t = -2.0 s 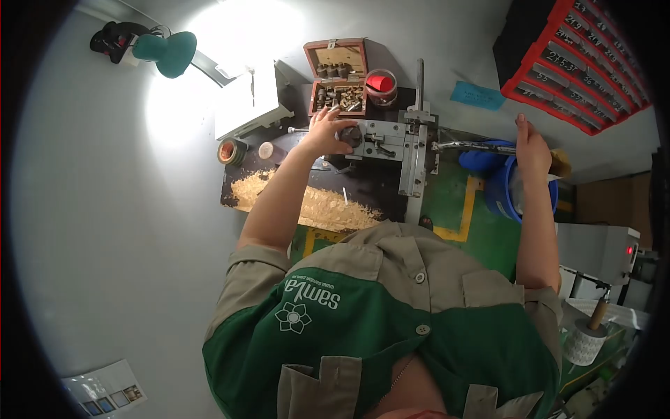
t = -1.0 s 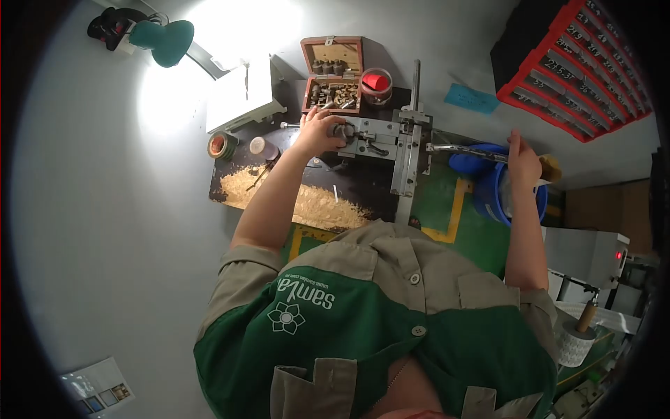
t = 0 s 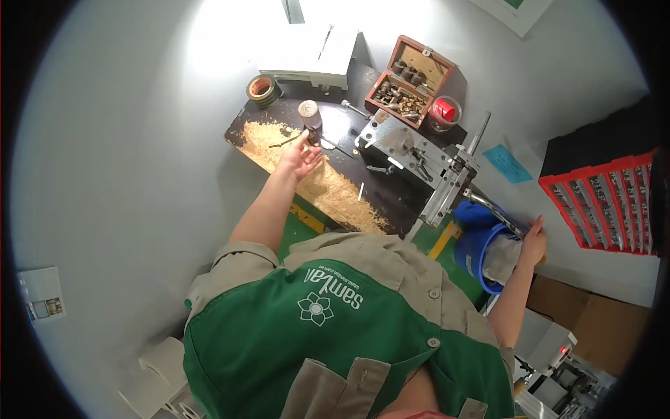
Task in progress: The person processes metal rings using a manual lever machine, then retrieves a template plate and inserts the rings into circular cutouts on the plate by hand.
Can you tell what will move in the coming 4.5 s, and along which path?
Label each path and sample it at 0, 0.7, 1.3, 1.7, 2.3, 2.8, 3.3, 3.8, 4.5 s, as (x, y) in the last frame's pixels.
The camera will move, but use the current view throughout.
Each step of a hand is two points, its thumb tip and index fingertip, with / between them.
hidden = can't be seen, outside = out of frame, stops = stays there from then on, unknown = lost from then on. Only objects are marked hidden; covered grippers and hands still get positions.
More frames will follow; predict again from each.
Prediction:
thin dark rod tool: (286, 141) (293, 138) (302, 132) (410, 144) (410, 151) (411, 150) hidden hidden hidden
left hand: (308, 129)/(312, 137) (286, 136)/(287, 133) (286, 154)/(285, 153) (398, 157)/(395, 155) (407, 155)/(402, 155) stops

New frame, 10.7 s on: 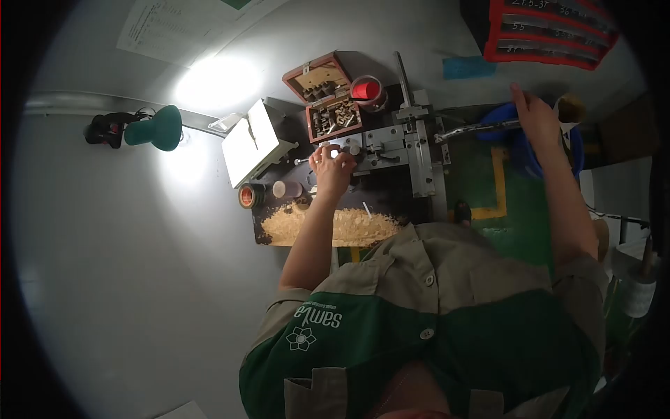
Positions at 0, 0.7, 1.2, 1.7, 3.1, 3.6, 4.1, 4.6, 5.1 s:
left hand: (353, 165)/(351, 161) (353, 165)/(350, 160) (358, 165)/(352, 161) (353, 164)/(348, 160) (354, 168)/(348, 164) (354, 166)/(349, 162) (353, 170)/(349, 165) (357, 168)/(349, 158) (356, 167)/(359, 144)

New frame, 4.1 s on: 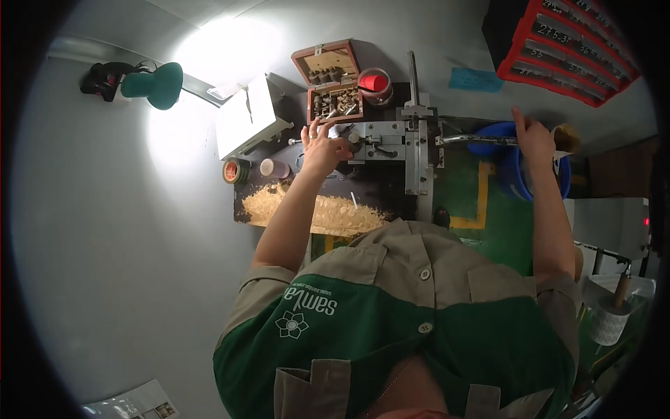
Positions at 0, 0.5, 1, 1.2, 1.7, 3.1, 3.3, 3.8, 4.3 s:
left hand: (349, 158)/(345, 152) (353, 157)/(347, 145) (353, 155)/(360, 133) (354, 155)/(359, 131) (357, 157)/(356, 126) (350, 161)/(351, 129) (352, 160)/(351, 126) (356, 157)/(350, 128) (352, 169)/(357, 129)

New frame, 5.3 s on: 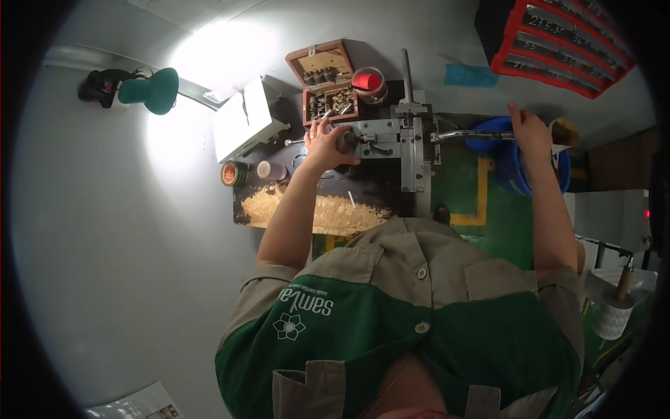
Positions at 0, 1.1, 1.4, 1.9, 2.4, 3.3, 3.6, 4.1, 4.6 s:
left hand: (355, 164)/(348, 128) (359, 154)/(343, 128) (358, 156)/(342, 126) (341, 155)/(348, 128) (345, 157)/(346, 129) stops

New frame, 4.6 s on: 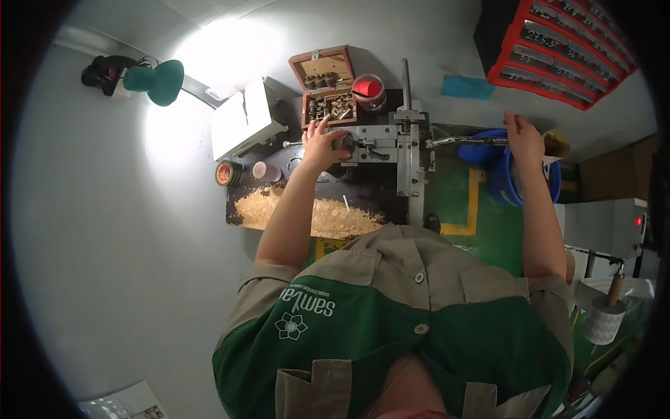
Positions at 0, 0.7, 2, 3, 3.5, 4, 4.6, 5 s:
metal ring: (343, 145) (343, 144) (343, 144) (345, 144) (342, 143) (342, 143) (338, 143) (285, 178)
left hand: (346, 160)/(345, 132) (349, 160)/(343, 128) (350, 156)/(340, 132) (352, 155)/(344, 132) (339, 160)/(341, 130) (344, 157)/(337, 133) (349, 150)/(331, 132) (283, 184)/(294, 181)

